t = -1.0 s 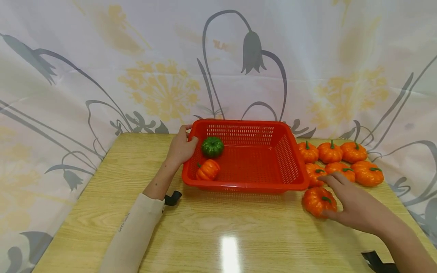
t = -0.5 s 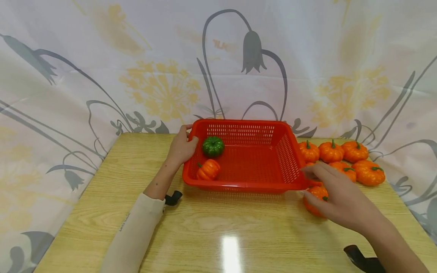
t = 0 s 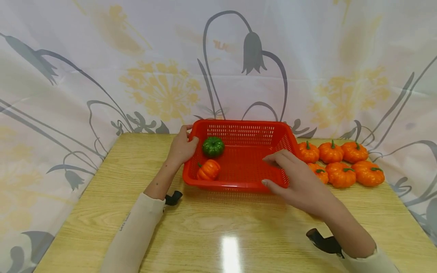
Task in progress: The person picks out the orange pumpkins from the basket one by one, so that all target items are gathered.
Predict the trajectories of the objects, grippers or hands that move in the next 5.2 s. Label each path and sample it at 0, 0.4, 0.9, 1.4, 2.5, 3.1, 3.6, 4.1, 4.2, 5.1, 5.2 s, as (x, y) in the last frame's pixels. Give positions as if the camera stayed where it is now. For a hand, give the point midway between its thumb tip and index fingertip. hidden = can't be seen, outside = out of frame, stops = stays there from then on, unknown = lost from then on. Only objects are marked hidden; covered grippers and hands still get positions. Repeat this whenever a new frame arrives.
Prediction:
small orange pumpkin: (209, 170) (209, 170) (209, 170) (208, 169) (217, 165) (232, 166) (249, 168) (269, 175) (273, 176) (317, 180) (322, 181)
right hand: (265, 174) (243, 172) (219, 162) (207, 164) (217, 164) (233, 166) (252, 169) (267, 171) (270, 173) (315, 181) (320, 181)

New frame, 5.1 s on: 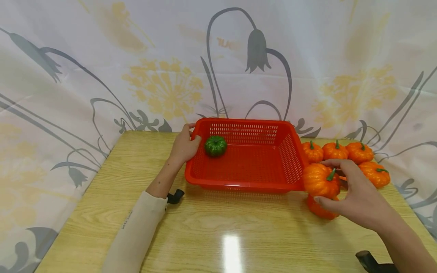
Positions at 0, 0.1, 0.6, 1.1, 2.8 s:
small orange pumpkin: (321, 181) (326, 181) (343, 186) (355, 193) hidden
right hand: (319, 181) (324, 182) (340, 185) (353, 192) unknown

